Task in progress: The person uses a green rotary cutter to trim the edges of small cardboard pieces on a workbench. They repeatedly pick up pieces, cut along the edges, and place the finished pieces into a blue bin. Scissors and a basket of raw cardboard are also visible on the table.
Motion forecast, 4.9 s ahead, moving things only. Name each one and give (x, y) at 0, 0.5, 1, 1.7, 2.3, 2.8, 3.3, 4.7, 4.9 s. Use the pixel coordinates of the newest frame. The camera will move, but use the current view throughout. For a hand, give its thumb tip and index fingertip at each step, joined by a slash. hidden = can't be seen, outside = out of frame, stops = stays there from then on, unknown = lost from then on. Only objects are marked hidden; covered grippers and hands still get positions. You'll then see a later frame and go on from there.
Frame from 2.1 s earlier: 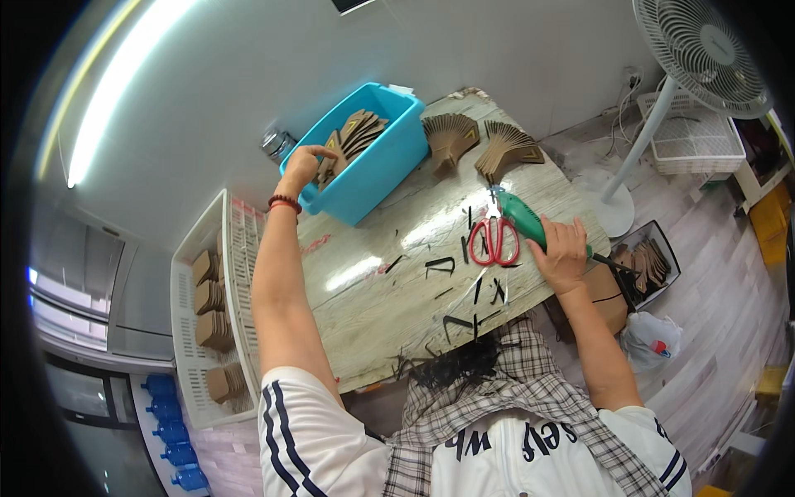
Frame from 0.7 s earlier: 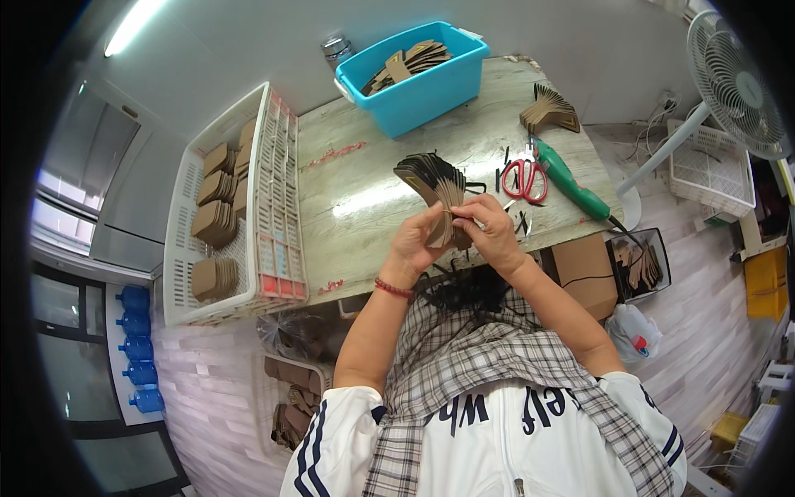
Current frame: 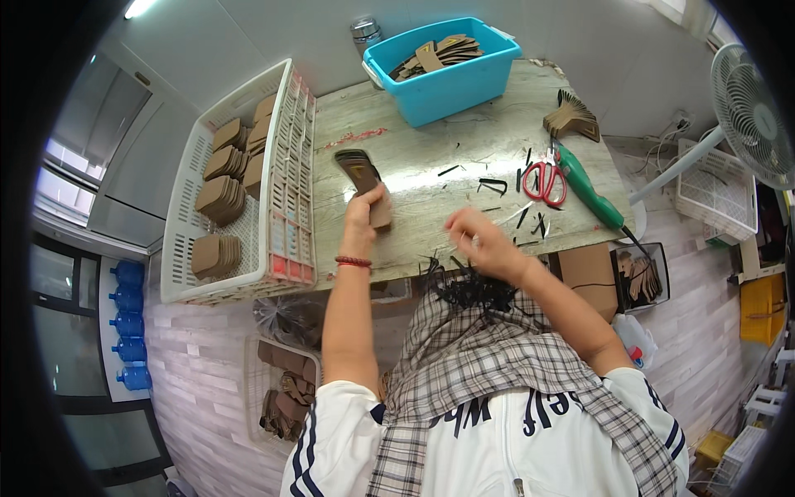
green electric cutter: (589, 190) (589, 190) (583, 185) (585, 190) (576, 256) (571, 259) (564, 266) stops
stack of brown cardboard pieces: (366, 184) (380, 177) (371, 182) (390, 181) (399, 186) stops
thin rubber band: (482, 169) (485, 150) stops
brown piece with yellow chevron: hidden hidden hidden (405, 204) (426, 203) (453, 204) (522, 216) (529, 233) (528, 235)
left hand: (381, 186)/(381, 188) (377, 197)/(363, 169) (407, 204)/(410, 200) (419, 201)/(384, 165) (427, 204)/(421, 193) (440, 183)/(441, 180) (500, 192)/(496, 194) (518, 211)/(516, 214) (518, 214)/(518, 215)
right hand: (453, 238)/(458, 236) (512, 143)/(510, 133) (575, 193)/(591, 175) (577, 202)/(593, 181) (570, 258)/(575, 254) (566, 262)/(566, 255) (561, 274)/(562, 263) stops

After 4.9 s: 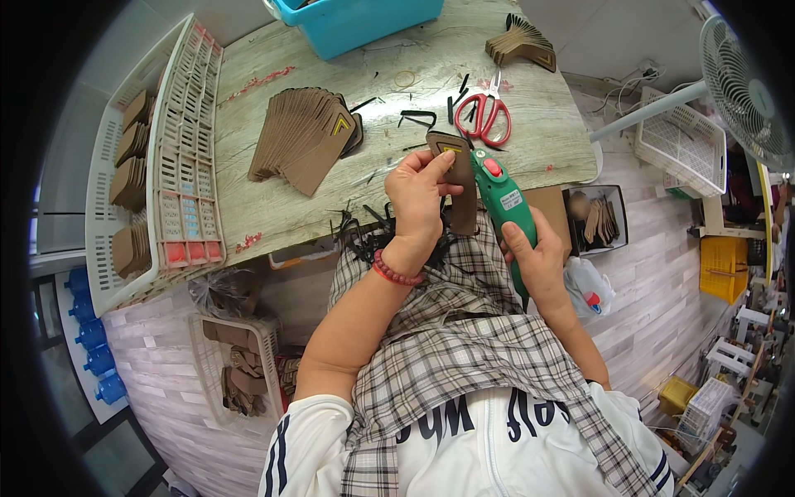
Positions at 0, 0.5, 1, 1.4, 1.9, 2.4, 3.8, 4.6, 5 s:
green electric cutter: (509, 212) (507, 214) (510, 214) (510, 209) (507, 213) (482, 210) (506, 196) stops
brown piece with yellow chevron: (460, 179) (440, 164) (450, 174) (445, 191) (337, 199) (254, 211) stops
brown piece with yellow chevron: hidden hidden hidden hidden (323, 154) (340, 144) (460, 173) (434, 150) (434, 149)
left hand: (448, 152)/(448, 153) (435, 143)/(439, 142) (448, 155)/(452, 153) (442, 171)/(443, 171) (268, 171)/(253, 166) (351, 130)/(340, 123) (444, 140)/(442, 142) (429, 130)/(434, 126) (427, 129)/(431, 123)
right hand: (505, 225)/(507, 210) (504, 230)/(506, 215) (508, 228)/(508, 214) (510, 224)/(511, 212) (504, 224)/(504, 214) (483, 227)/(489, 211) (506, 209)/(505, 205) (503, 216)/(502, 204) (501, 217)/(502, 204)

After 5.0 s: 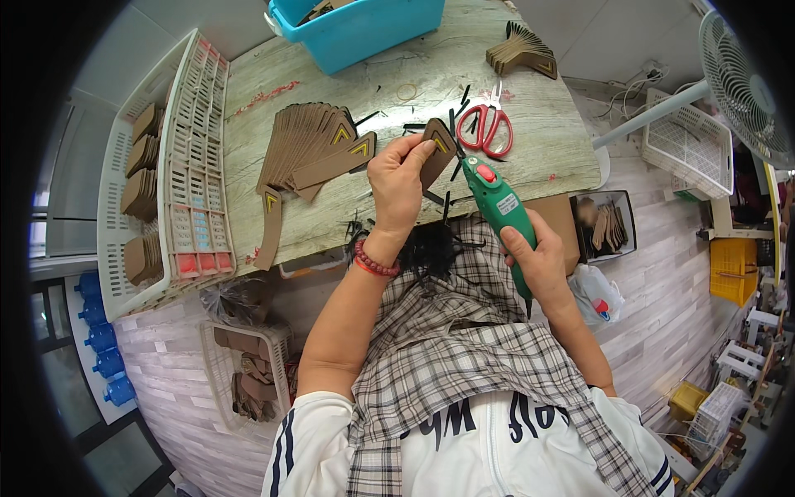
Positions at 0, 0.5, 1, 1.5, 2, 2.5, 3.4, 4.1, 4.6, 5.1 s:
green electric cutter: (504, 214) (509, 212) (507, 210) (505, 219) (492, 219) (488, 221) (497, 213) (502, 210) stops
brown piece with yellow chevron: (435, 163) (442, 169) (436, 187) (342, 208) (269, 230) stops
brown piece with yellow chevron: hidden hidden hidden hidden (341, 145) (350, 168) (439, 165) (446, 165) (455, 175) (441, 186)
left hand: (428, 143)/(432, 137) (439, 152)/(443, 149) (440, 168)/(444, 166) (268, 183)/(255, 172) (365, 163)/(357, 146) (365, 166)/(356, 156) (416, 127)/(408, 131) (426, 128)/(419, 132) (436, 139)/(432, 141) (438, 151)/(437, 150)
right hand: (502, 229)/(504, 216) (506, 227)/(505, 215) (506, 225)/(506, 214) (503, 231)/(502, 224) (490, 232)/(492, 219) (487, 236)/(489, 221) (495, 230)/(498, 214) (500, 227)/(500, 216) stops

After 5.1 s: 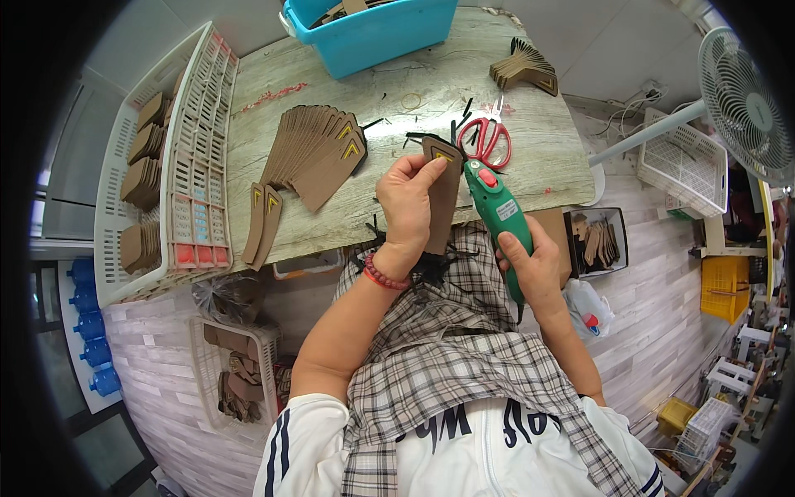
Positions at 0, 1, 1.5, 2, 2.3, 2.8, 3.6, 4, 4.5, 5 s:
green electric cutter: (504, 220) (502, 224) (497, 225) (492, 230) (487, 229) (493, 217) (501, 214) stops
brown piece with yellow chevron: (441, 194) (438, 186) (404, 200) (269, 227) stops
brown piece with yellow chevron: (330, 171) (330, 171) (330, 171) (330, 171) (353, 157) (443, 159) (460, 177) (457, 187) (441, 162) (447, 175)
left hand: (440, 159)/(438, 159) (441, 173)/(444, 167) (414, 183)/(417, 177) (314, 172)/(303, 158) (367, 154)/(358, 149) (418, 131)/(412, 130) (441, 148)/(439, 150) (447, 158)/(443, 160) (432, 146)/(437, 142) (443, 164)/(444, 158)
right hand: (500, 234)/(501, 221) (499, 240)/(500, 225) (498, 241)/(500, 223) (492, 244)/(493, 233) (486, 242)/(490, 231) (490, 231)/(493, 219) (497, 229)/(498, 221) stops

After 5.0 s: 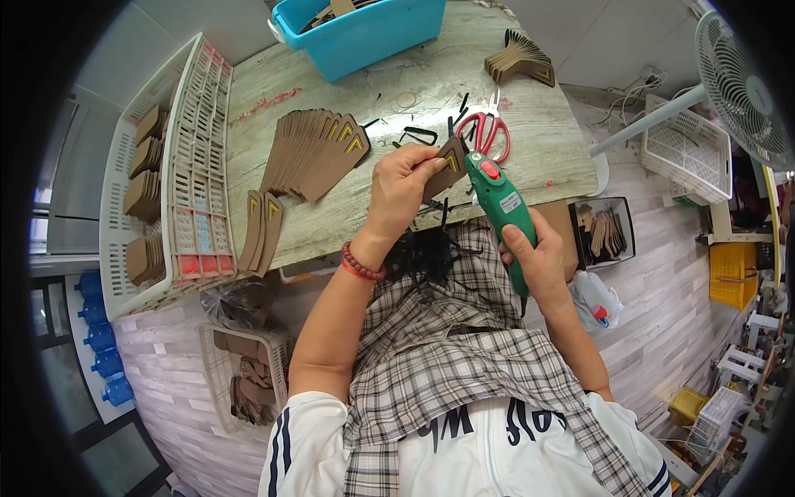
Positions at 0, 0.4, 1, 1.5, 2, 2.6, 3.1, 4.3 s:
green electric cutter: (507, 211) (501, 215) (494, 217) (489, 218) (496, 217) (501, 214) (498, 218) (500, 224)
brown piece with yellow chevron: (442, 174) (377, 183) (252, 230) stops
brown piece with yellow chevron: (335, 165) (341, 159) (349, 152) (416, 169) (445, 175) (445, 198) (429, 171) (408, 182)
left hand: (440, 162)/(441, 156) (367, 176)/(369, 167) (366, 155)/(351, 144) (397, 134)/(394, 133) (423, 143)/(420, 146) (435, 159)/(433, 160) (424, 152)/(427, 149) (430, 167)/(428, 166)

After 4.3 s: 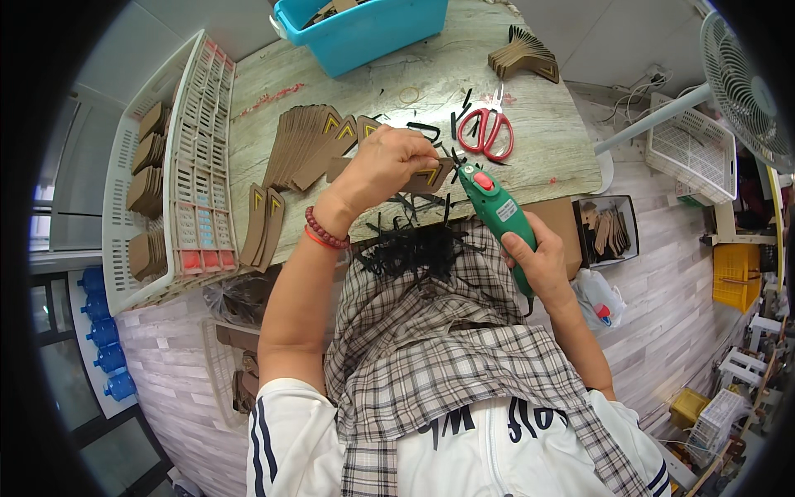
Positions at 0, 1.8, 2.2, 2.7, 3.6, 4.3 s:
brown piece with yellow chevron: (410, 176) (260, 217) stops
brown piece with yellow chevron: (366, 132) (437, 158) (446, 165) (451, 182) (435, 163) (376, 168)
left hand: (433, 162)/(430, 161) (417, 130)/(416, 127) (428, 138)/(425, 137) (440, 153)/(441, 156) (428, 147)/(432, 148) (374, 159)/(372, 156)
right hand: (502, 236)/(503, 217) (489, 224)/(493, 210) (494, 221)/(497, 208) (500, 219)/(501, 208) stops

